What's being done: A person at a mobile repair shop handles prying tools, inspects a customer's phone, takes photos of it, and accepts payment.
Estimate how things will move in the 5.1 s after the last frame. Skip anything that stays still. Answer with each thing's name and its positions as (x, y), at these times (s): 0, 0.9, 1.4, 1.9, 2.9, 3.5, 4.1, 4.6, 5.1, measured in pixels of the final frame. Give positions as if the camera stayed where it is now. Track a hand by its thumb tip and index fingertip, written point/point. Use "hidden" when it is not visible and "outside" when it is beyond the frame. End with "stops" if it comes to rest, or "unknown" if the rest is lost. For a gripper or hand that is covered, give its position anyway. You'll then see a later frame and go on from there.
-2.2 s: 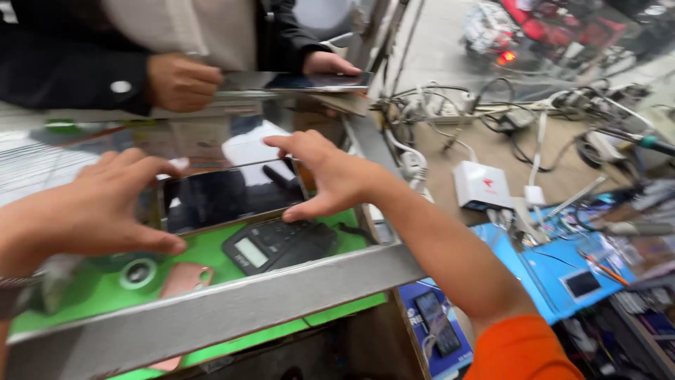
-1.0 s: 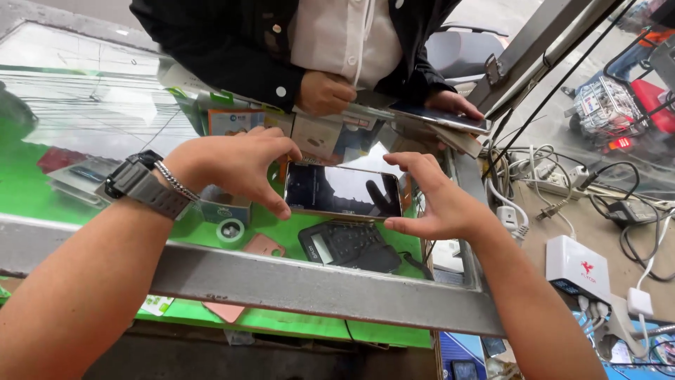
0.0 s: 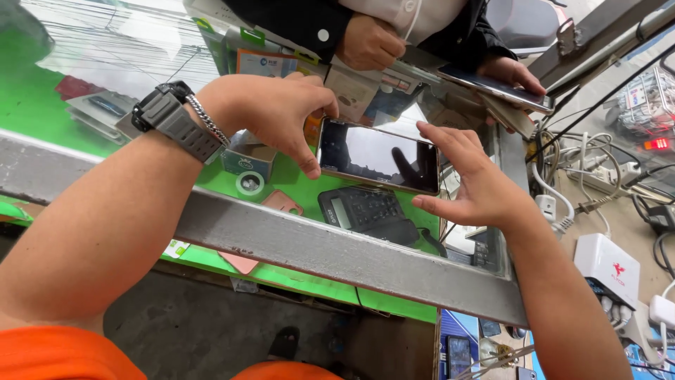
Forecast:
left hand: (317, 181)/(328, 119) (324, 147)/(328, 122) (323, 147)/(327, 122) (305, 110)/(318, 116) (307, 105)/(327, 109) (315, 149)/(317, 122) (303, 168)/(332, 117) (308, 177)/(333, 115) (308, 178)/(333, 117)
right hand: (415, 205)/(419, 125) (417, 203)/(422, 126) (419, 200)/(424, 124) (415, 198)/(417, 132) (388, 191)/(383, 143) (391, 203)/(382, 145) (414, 198)/(421, 159) (414, 197)/(402, 149) (467, 125)/(413, 133)

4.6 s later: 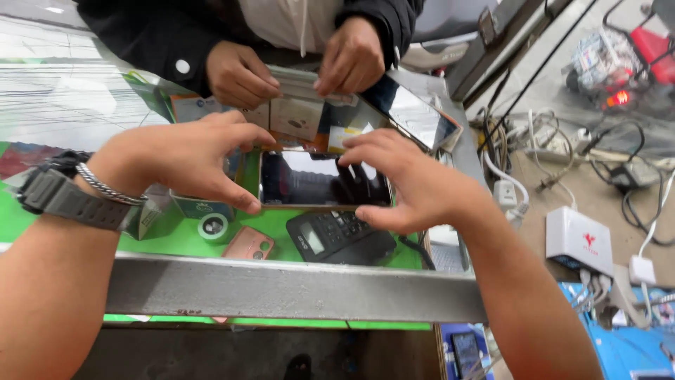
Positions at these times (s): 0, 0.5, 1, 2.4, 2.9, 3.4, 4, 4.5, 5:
left hand: (254, 213)/(272, 145) (251, 216)/(271, 147) (252, 218)/(274, 149) (249, 219)/(275, 146) (256, 205)/(270, 148) (253, 162)/(256, 142) (258, 221)/(277, 84) (251, 212)/(264, 88) (230, 187)/(249, 160)
right hand: (360, 214)/(341, 168) (388, 137)/(347, 151) (413, 126)/(367, 181) (374, 153)/(377, 194) (377, 155)/(352, 180) (375, 153)/(348, 169) (343, 208)/(358, 107) (350, 221)/(352, 129) (359, 218)/(355, 133)

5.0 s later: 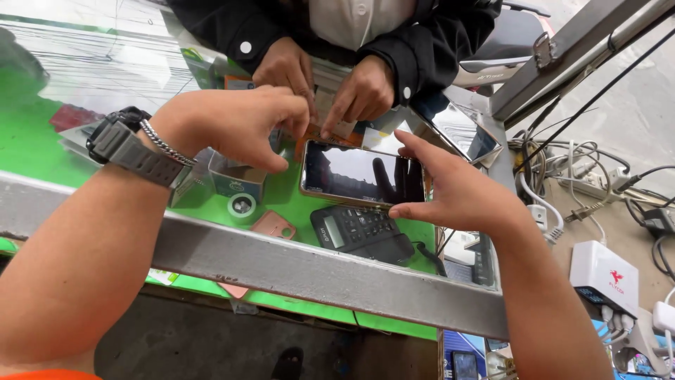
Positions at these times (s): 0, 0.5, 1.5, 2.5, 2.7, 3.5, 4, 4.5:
left hand: (275, 165)/(296, 142) (276, 148)/(304, 162) (280, 145)/(286, 153) (275, 145)/(277, 157) (273, 146)/(276, 156) (269, 150)/(265, 160) (283, 150)/(276, 154) (283, 153)/(283, 156)
right hand: (393, 214)/(399, 132) (392, 214)/(398, 134) (472, 125)/(400, 161) (523, 122)/(428, 176) (600, 127)/(464, 180) (553, 128)/(463, 193) (463, 170)/(451, 199) (397, 234)/(407, 174)

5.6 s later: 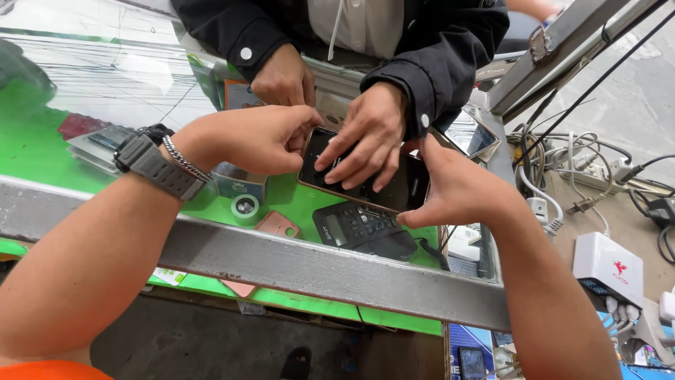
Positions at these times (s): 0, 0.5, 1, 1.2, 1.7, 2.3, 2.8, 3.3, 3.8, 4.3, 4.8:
black smartphone in a gold-edged case: (365, 171) (364, 171) (368, 171) (369, 171) (367, 171) (368, 168) (370, 169) (370, 169) (367, 169) (363, 169) (347, 121)
left hand: (297, 160)/(307, 145) (301, 163)/(318, 128) (297, 168)/(318, 128) (298, 167)/(317, 128) (298, 169)/(313, 126) (297, 163)/(324, 116) (291, 159)/(323, 123) (299, 162)/(323, 128) (313, 180)/(314, 141) (299, 193)/(294, 132) (297, 192)/(298, 132)
right hand: (406, 219)/(411, 156) (404, 221)/(403, 159) (407, 221)/(406, 162) (406, 220)/(405, 161) (405, 219)/(405, 160) (408, 215)/(408, 156) (409, 218)/(409, 159) (406, 216)/(404, 154) (405, 213)/(401, 149) (405, 212)/(405, 149) (440, 180)/(430, 179)

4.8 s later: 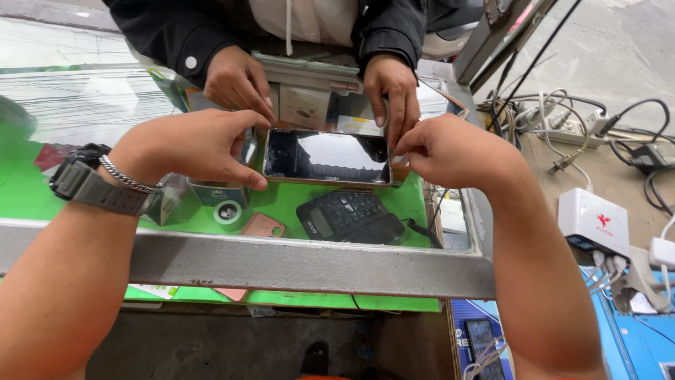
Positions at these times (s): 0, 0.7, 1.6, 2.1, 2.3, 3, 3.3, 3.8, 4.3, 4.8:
left hand: (266, 189)/(262, 129) (261, 184)/(257, 141) (240, 180)/(208, 179) (241, 188)/(210, 188) (244, 189)/(213, 192) (250, 198)/(207, 193) (250, 197)/(207, 192) (253, 197)/(217, 196) (245, 204)/(212, 199) (235, 203)/(204, 200)
right hand: (408, 157)/(401, 157) (410, 165)/(410, 180) (392, 179)/(419, 191) (392, 178)/(413, 188) (391, 177)/(411, 187) (385, 178)/(419, 179) (385, 179)/(418, 179) (360, 168)/(329, 124) (346, 177)/(313, 128) (346, 173)/(367, 178)

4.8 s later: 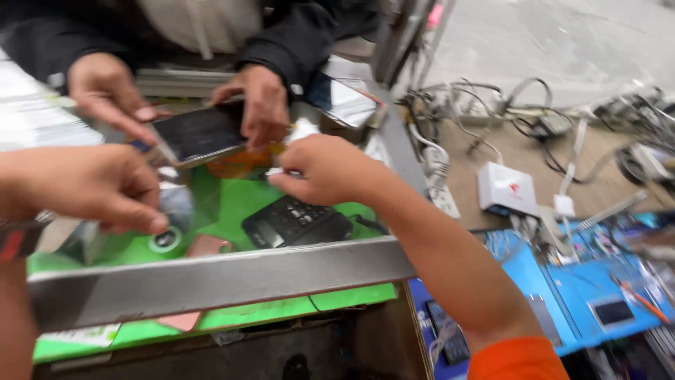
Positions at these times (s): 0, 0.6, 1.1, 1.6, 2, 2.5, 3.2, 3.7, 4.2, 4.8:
left hand: (164, 226)/(127, 229) (171, 222)/(139, 224) (173, 225)/(143, 226) (177, 228)/(142, 229) (175, 230)/(141, 229) (179, 230)/(144, 231) (181, 230)/(146, 231) (180, 230)/(146, 232) (179, 231)/(148, 234) (189, 203)/(196, 185)
right hand: (276, 179)/(298, 180) (291, 170)/(330, 175) (289, 170)/(329, 172) (291, 169)/(328, 171) (291, 170)/(328, 172) (292, 171)/(328, 173) (292, 173)/(327, 175) (289, 173)/(326, 176) (292, 176)/(323, 177) (289, 173)/(289, 170)

